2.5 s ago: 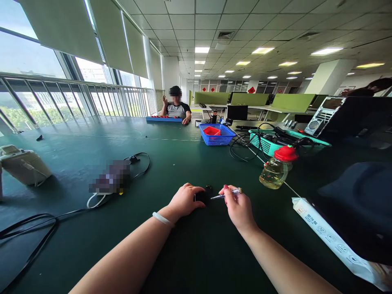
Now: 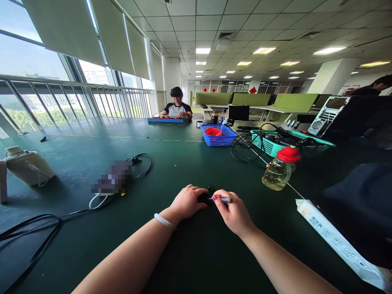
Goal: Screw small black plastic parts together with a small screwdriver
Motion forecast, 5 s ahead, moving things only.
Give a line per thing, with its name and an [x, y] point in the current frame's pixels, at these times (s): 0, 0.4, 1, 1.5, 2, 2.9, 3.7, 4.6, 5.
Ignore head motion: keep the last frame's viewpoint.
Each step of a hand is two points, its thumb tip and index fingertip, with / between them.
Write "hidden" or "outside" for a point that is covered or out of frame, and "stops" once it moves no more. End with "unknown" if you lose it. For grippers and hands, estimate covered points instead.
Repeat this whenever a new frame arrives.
small clear-handled screwdriver: [222, 199] [222, 198] [233, 189] [231, 186] [229, 188] [231, 191] [229, 193] stops
small black plastic part: [204, 198] [205, 196] [203, 192] [204, 198] [205, 196] [202, 196] [152, 216] [112, 211] [91, 208]
left hand: [207, 206]/[208, 192] [208, 202]/[210, 191] [203, 193]/[205, 183] [195, 189]/[195, 188] [204, 198]/[205, 195] [207, 201]/[204, 195] [153, 218]/[155, 211] unknown
right hand: [215, 195]/[213, 202] [215, 193]/[214, 201] [230, 186]/[226, 187] [229, 182]/[227, 185] [227, 182]/[225, 187] [233, 181]/[229, 189] [230, 184]/[226, 192] stops

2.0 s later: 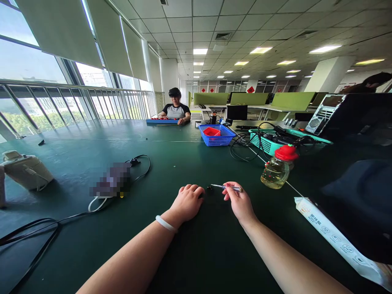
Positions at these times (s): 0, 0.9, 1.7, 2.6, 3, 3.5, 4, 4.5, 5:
small black plastic part: [204, 196] [201, 196] [151, 218] [111, 214] [90, 211] [89, 210] [85, 213] [101, 218] [106, 219]
left hand: [203, 199]/[204, 195] [206, 202]/[203, 195] [153, 220]/[155, 213] unknown

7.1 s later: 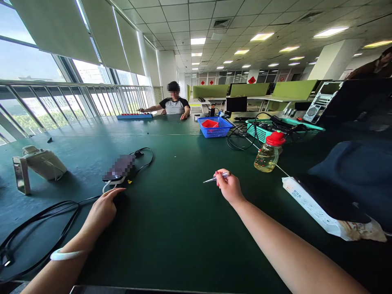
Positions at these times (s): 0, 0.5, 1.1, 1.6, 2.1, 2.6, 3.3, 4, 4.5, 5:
small clear-handled screwdriver: [217, 178] [217, 178] [217, 178] [216, 178] [216, 179] [216, 179] [217, 177] [218, 178] [212, 189] [209, 189]
small black plastic part: hidden hidden [124, 194] [121, 189] [121, 189] [121, 190] [144, 187] [195, 179] stops
left hand: [112, 203]/[125, 188] [114, 200]/[124, 189] [121, 200]/[122, 187] [122, 193]/[116, 184] [123, 193]/[117, 192] [123, 193]/[119, 187] [145, 188]/[145, 185] [196, 184]/[199, 175] stops
right hand: [216, 171]/[214, 178] [215, 171]/[214, 178] [214, 173]/[213, 179] [214, 173]/[212, 179] [213, 173]/[212, 180] [213, 173]/[212, 179] [214, 172]/[213, 178] [215, 172]/[213, 179] [208, 185]/[206, 190] [205, 186]/[204, 191]

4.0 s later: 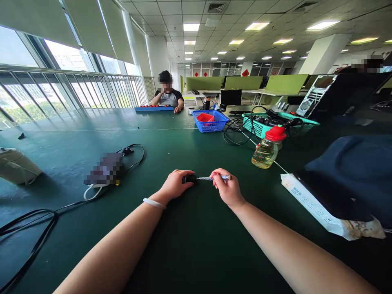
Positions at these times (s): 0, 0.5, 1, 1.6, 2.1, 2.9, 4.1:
small clear-handled screwdriver: [216, 178] [210, 191] [207, 191] [202, 202] [202, 201] [204, 198] [211, 191]
right hand: [213, 172]/[210, 179] [205, 187]/[204, 193] [202, 188]/[201, 193] [195, 201]/[198, 203] [197, 197]/[198, 202] [199, 194]/[200, 200] [208, 188]/[205, 189]

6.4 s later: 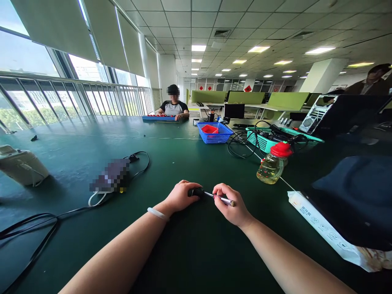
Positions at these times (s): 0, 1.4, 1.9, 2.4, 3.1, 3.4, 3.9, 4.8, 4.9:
small clear-handled screwdriver: [220, 198] [220, 189] [220, 186] [218, 194] [218, 193] [216, 193] [215, 194] [221, 186] [221, 186]
right hand: [216, 195]/[214, 196] [215, 186]/[215, 187] [219, 182]/[218, 184] [218, 183]/[218, 188] [216, 190]/[214, 195] [213, 192]/[211, 197] [210, 193]/[208, 197] [217, 183]/[216, 187] [218, 183]/[217, 187]

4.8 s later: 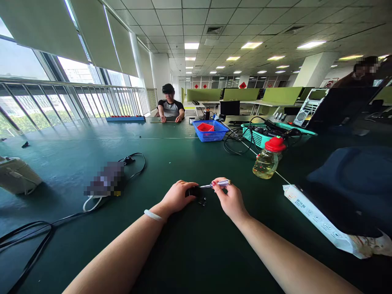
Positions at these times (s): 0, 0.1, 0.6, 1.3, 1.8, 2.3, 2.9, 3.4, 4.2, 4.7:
small clear-handled screwdriver: [216, 184] [216, 184] [215, 186] [214, 184] [207, 189] [209, 190] [203, 194] [209, 189] [220, 185] [220, 183]
left hand: [194, 197]/[199, 186] [194, 197]/[199, 186] [194, 197]/[198, 186] [194, 197]/[199, 185] [194, 197]/[199, 186] [195, 197]/[198, 186] [197, 197]/[198, 186] [195, 197]/[198, 185] [188, 183]/[195, 172] [188, 184]/[188, 187]
right hand: [213, 181]/[212, 185] [213, 181]/[212, 185] [210, 183]/[211, 187] [216, 182]/[218, 171] [209, 190]/[204, 179] [212, 190]/[208, 183] [204, 195]/[198, 191] [210, 191]/[205, 187] [220, 187]/[218, 181] [223, 181]/[222, 175]

